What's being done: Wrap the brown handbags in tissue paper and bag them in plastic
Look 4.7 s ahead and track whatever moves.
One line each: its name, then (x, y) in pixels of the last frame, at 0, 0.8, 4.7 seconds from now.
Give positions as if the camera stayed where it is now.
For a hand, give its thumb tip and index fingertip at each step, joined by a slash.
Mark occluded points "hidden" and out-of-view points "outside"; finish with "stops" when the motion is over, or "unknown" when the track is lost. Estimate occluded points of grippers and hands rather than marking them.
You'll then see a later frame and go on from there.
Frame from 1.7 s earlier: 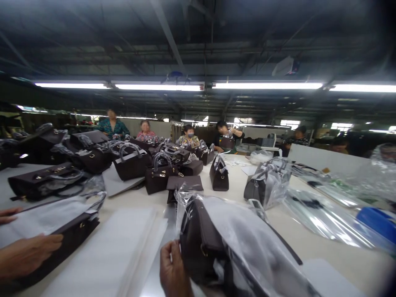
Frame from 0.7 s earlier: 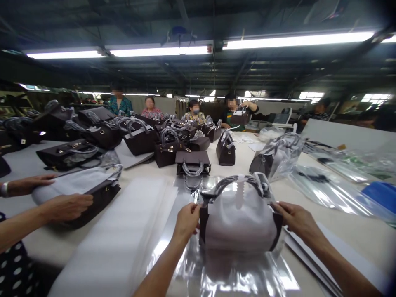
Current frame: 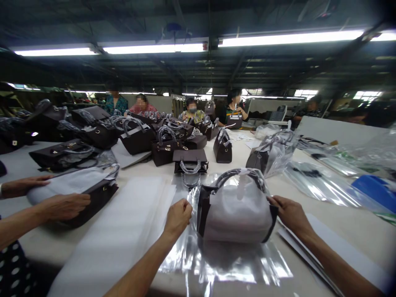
brown handbag wrapped in white tissue: (237, 211) (233, 143) (233, 232)
clear plastic bag: (234, 219) (227, 155) (232, 238)
left hand: (190, 207)/(192, 212) (180, 139)/(179, 146) (185, 266)/(183, 245)
right hand: (269, 199)/(270, 206) (273, 129)/(271, 136) (254, 265)/(248, 262)

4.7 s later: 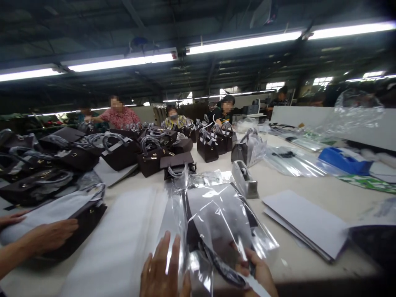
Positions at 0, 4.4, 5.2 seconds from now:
brown handbag wrapped in white tissue: (220, 221) (208, 213) (208, 213)
clear plastic bag: (220, 227) (206, 219) (206, 219)
white cardboard sheet: (306, 220) (306, 220) (300, 211)
left hand: (179, 263)/(173, 243) (300, 290)/(297, 282) (270, 219)/(272, 219)
right hand: (242, 246)/(237, 245) (301, 248)/(299, 234) (300, 240)/(298, 230)

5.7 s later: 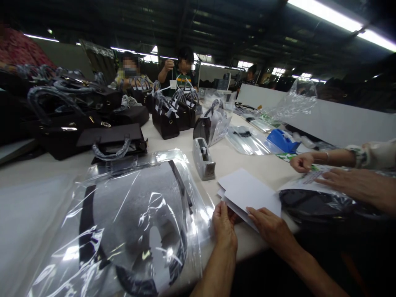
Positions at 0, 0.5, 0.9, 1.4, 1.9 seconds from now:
white cardboard sheet: (249, 196) (247, 206) (267, 217) hidden hidden
left hand: (224, 202)/(226, 202) (232, 198)/(219, 188) (264, 217)/(250, 198) unknown
right hand: (252, 218)/(246, 210) (264, 210)/(258, 202) (277, 229)/(271, 222) unknown

